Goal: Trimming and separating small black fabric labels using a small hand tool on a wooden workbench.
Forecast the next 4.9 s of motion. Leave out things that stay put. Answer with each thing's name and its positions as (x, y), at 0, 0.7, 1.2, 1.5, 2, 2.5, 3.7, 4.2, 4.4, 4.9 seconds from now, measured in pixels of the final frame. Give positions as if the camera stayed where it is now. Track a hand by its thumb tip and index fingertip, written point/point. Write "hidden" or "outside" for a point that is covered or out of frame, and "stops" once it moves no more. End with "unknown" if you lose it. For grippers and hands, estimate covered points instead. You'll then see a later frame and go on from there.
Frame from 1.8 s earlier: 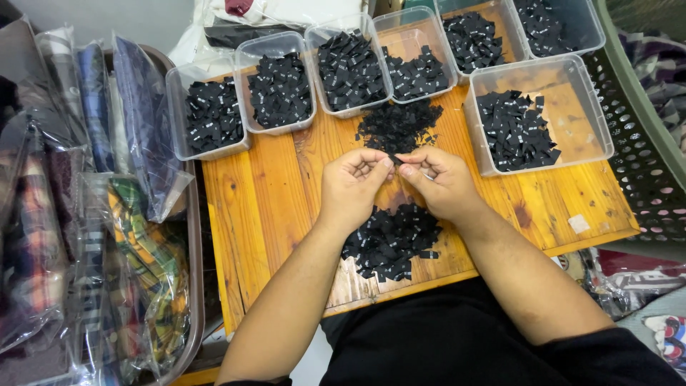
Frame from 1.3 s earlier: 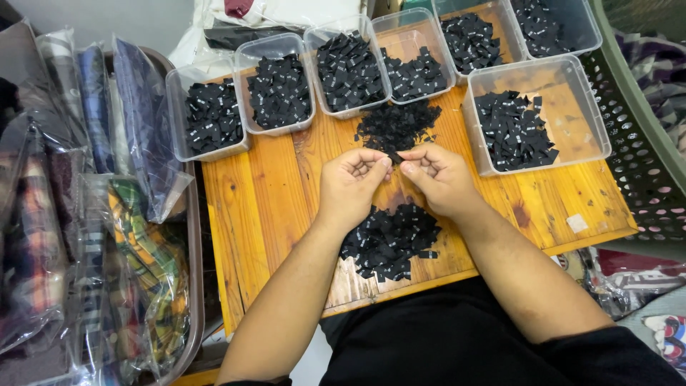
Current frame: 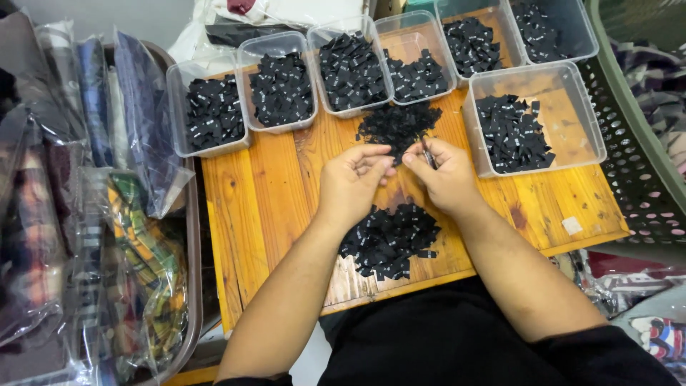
small metal thread snips with black blades: (428, 157) (542, 118) (447, 148) (418, 151) (427, 154) (430, 154) (415, 155) stops
small black fabric label: hidden (364, 172) (362, 152) (367, 145) (383, 152) (404, 163) (386, 146) stops
left hand: (387, 163)/(391, 148) (362, 177)/(367, 164) (358, 159)/(360, 154) (361, 155)/(361, 145) (381, 159)/(375, 141) (400, 158)/(407, 159) (380, 148)/(380, 140) (384, 152)/(382, 141) (381, 152)/(379, 144) (378, 149)/(378, 142)
right hand: (405, 153)/(405, 149) (529, 112)/(534, 122) (435, 147)/(446, 141) (412, 154)/(424, 131) (409, 154)/(409, 152) (406, 166)/(405, 164) (416, 153)/(407, 146) (413, 155)/(407, 147) stops

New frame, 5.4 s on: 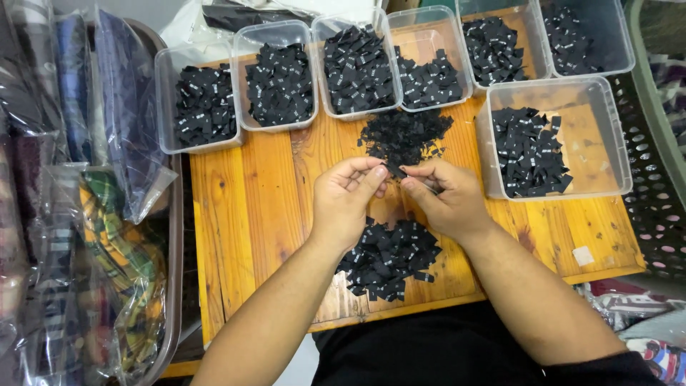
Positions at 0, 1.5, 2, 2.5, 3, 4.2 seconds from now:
small metal thread snips with black blades: (415, 178) (427, 166) (416, 170) (413, 175) (414, 177) (415, 181)
right hand: (407, 181)/(406, 170) (420, 168)/(417, 154) (419, 167)/(406, 163) (406, 178)/(401, 160) (408, 179)/(404, 164) (411, 185)/(410, 173)

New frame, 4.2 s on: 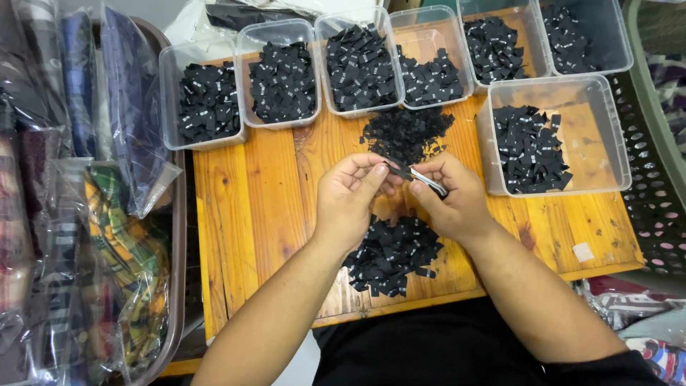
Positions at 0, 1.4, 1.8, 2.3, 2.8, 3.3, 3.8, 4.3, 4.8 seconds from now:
small metal thread snips with black blades: (418, 177) (418, 178) (422, 175) (414, 178) (413, 178) (412, 178) (422, 169) (381, 172) (340, 175)
left hand: (382, 167)/(386, 162) (385, 168)/(386, 163) (383, 167)/(385, 162) (373, 167)/(383, 164) (377, 168)/(382, 165) (378, 167)/(382, 166) (385, 170)/(386, 162) (432, 182)/(446, 182) (439, 191)/(451, 162)
right hand: (414, 181)/(413, 169) (412, 179)/(415, 173) (423, 172)/(422, 168) (411, 181)/(414, 172) (408, 179)/(412, 173) (407, 179)/(412, 173) (421, 169)/(421, 162) (379, 169)/(388, 155) (390, 160)/(396, 150)

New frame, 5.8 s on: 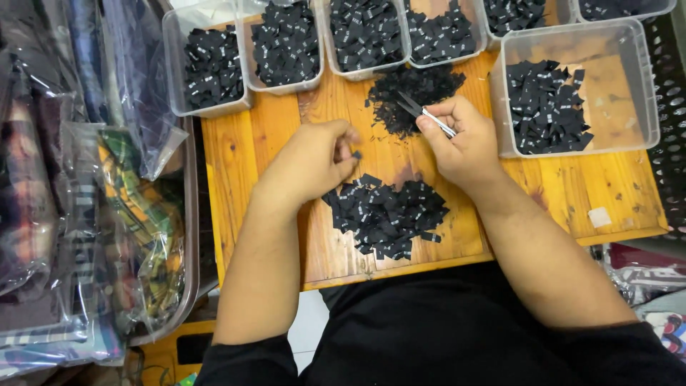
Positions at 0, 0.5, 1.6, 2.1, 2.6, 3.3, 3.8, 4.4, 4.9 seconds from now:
small metal thread snips with black blades: (428, 114) (429, 120) (425, 130) (421, 134) (415, 138) stops
small black fabric label: (356, 155) (382, 137) (375, 127) (375, 117) (382, 122) (380, 125) stops
left hand: (350, 165)/(354, 145) (379, 141)/(377, 122) (372, 136)/(374, 123) (373, 125)/(366, 102) (382, 132)/(371, 102) (382, 133)/(369, 104) stops
right hand: (426, 116)/(428, 110) (434, 119)/(428, 114) (426, 129)/(421, 124) (420, 136)/(416, 131) (413, 143)/(414, 134) (411, 143)/(412, 135) stops

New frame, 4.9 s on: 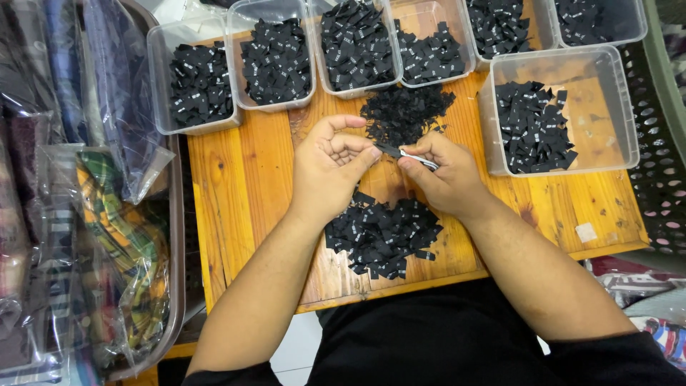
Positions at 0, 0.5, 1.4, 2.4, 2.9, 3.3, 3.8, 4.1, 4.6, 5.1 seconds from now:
small metal thread snips with black blades: (407, 157) (417, 154) (420, 137) (423, 133) (416, 140) (408, 150) stops
left hand: (374, 150)/(362, 119) (376, 150)/(360, 125) (368, 145)/(374, 127) (368, 141)/(377, 139) (377, 143)/(371, 136) (375, 143)/(359, 124) (372, 142)/(350, 124) (373, 143)/(349, 128) (372, 143)/(350, 132) (373, 144)/(353, 135)
right hand: (403, 158)/(406, 153) (402, 150)/(401, 151) (422, 137)/(416, 132) (428, 132)/(421, 129) (419, 142)/(412, 134) (403, 153)/(402, 143) (401, 156)/(401, 148) stops

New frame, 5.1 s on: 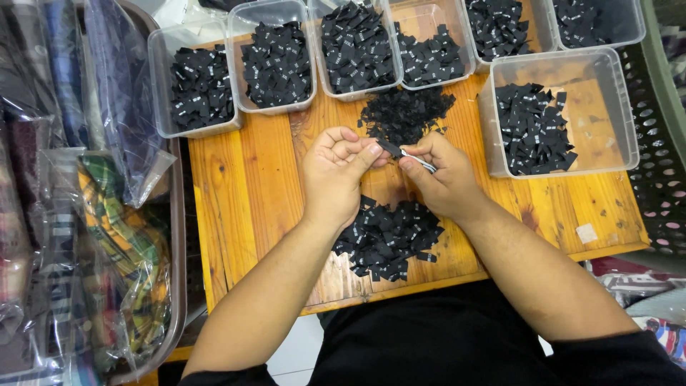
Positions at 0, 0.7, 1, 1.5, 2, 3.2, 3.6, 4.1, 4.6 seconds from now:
small metal thread snips with black blades: (407, 155) (417, 147) (411, 154) (411, 155) (411, 155) (413, 155) (414, 154) (424, 142) (429, 138)
left hand: (374, 147)/(354, 137) (376, 145)/(358, 136) (377, 147)/(358, 137) (376, 146)/(358, 137) (377, 146)/(359, 138) (378, 148)/(358, 138) (378, 147)/(359, 138) (280, 92)/(272, 87) (348, 172)/(351, 165)
right hand: (403, 157)/(404, 153) (419, 147)/(413, 143) (409, 155)/(406, 148) (409, 156)/(409, 150) (408, 153)/(410, 151) (409, 156)/(409, 151) (409, 153)/(408, 150) (424, 143)/(423, 135) (432, 140)/(429, 133)

